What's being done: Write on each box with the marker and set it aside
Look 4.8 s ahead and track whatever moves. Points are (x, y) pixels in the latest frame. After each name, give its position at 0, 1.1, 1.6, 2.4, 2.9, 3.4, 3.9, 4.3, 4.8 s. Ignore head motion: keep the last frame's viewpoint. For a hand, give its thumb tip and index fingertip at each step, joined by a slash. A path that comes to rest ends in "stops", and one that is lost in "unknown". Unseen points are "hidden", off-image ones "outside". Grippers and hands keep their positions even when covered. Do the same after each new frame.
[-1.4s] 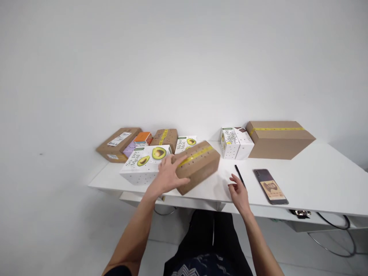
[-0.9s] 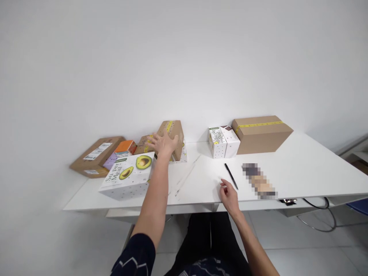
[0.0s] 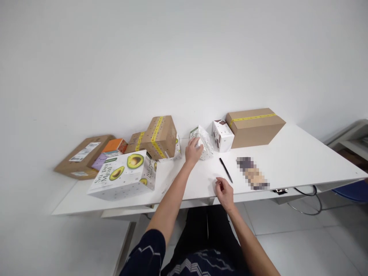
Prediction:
small white avocado Super Meal box: (201, 143) (201, 176) (203, 169) (202, 174) (201, 173) (202, 177) (202, 177) (205, 178) (204, 180)
black marker pen: (226, 170) (226, 170) (226, 170) (226, 170) (226, 170) (226, 170) (227, 169) (229, 161) (216, 165)
left hand: (201, 145)/(200, 138) (186, 180)/(186, 175) (190, 183)/(186, 171) (185, 171)/(185, 164) (190, 192)/(185, 178) (192, 194)/(189, 189) (192, 183)/(192, 178) (206, 184)/(207, 177) (209, 184)/(208, 177)
right hand: (218, 184)/(216, 179) (226, 174)/(225, 169) (214, 180)/(214, 169) (215, 169)/(215, 163) (215, 187)/(216, 176) (219, 188)/(219, 188) (229, 170)/(229, 171) (225, 161)/(226, 161) (207, 165)/(207, 164)

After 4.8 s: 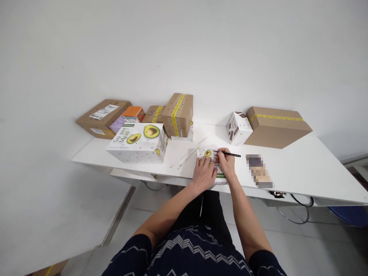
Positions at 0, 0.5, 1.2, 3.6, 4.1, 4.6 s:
black marker pen: (228, 154) (225, 152) (244, 154) hidden hidden hidden
smartphone with patterned case: (259, 171) (259, 171) (259, 171) (210, 172) (211, 171) (229, 172)
right hand: (219, 152)/(218, 151) (217, 152)/(216, 154) (235, 154)/(232, 159) (219, 166)/(202, 162) (221, 165)/(205, 161) (239, 167)/(220, 163)

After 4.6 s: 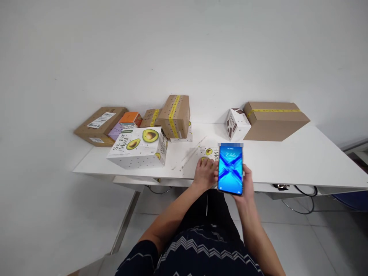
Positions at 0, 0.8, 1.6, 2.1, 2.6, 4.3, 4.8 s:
small white avocado Super Meal box: (210, 158) (214, 161) (203, 132) (203, 127) stops
white chocolate Super Meal box: (237, 125) (237, 125) (237, 125) (240, 121) (232, 122) (215, 156) (219, 161)
black marker pen: hidden hidden (234, 156) (242, 161) (244, 161) (242, 152) (237, 167)
smartphone with patterned case: (231, 169) (258, 167) stops
left hand: (216, 170)/(218, 164) (213, 180)/(217, 164) (203, 144)/(205, 132) (242, 135)/(239, 122) (236, 130)/(233, 122) (205, 146)/(206, 142) (203, 137)/(206, 142)
right hand: (240, 162)/(221, 160) (237, 163)/(242, 160) (234, 161)/(235, 163) (241, 161)/(242, 161) (242, 161)/(242, 162) (235, 156)/(235, 149) (228, 163)/(229, 161)

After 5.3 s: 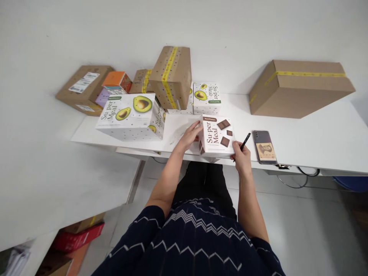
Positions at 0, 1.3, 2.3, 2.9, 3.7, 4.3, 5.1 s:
white chocolate Super Meal box: (217, 136) (236, 140) (229, 126) (225, 127) (224, 127) (224, 128) (229, 127)
black marker pen: (242, 146) hidden (320, 142) (254, 104) (249, 108) (247, 109) (257, 133)
left hand: (204, 125)/(202, 120) (220, 134)/(222, 137) (217, 118)/(213, 106) (216, 119)/(218, 114) (214, 117)/(218, 112) stops

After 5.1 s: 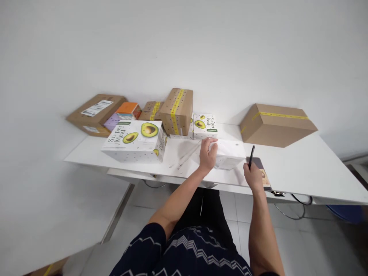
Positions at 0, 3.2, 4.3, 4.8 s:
white chocolate Super Meal box: (228, 154) hidden (217, 112) (211, 106)
black marker pen: (251, 159) hidden (235, 169) (235, 169)
smartphone with patterned case: (260, 173) (240, 173) (253, 170) (263, 172)
right hand: (245, 163)/(245, 166) (253, 166)/(233, 156) (247, 173)/(257, 167) (260, 172)/(269, 167)

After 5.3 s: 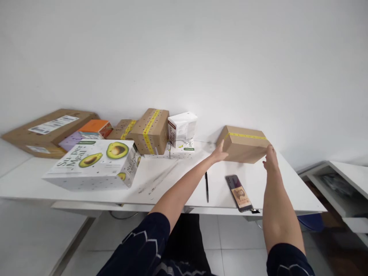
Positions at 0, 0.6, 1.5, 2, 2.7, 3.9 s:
large cardboard box with yellow tape: (244, 144) (204, 168) (178, 178) (179, 179) (190, 171) (186, 181)
black marker pen: (207, 186) (207, 186) hidden hidden (234, 202) (236, 196)
left hand: (228, 155)/(224, 139) (145, 199)/(148, 180) (129, 198)/(134, 192) (138, 175)/(144, 172) (151, 197)/(153, 179) (200, 201)/(204, 191)

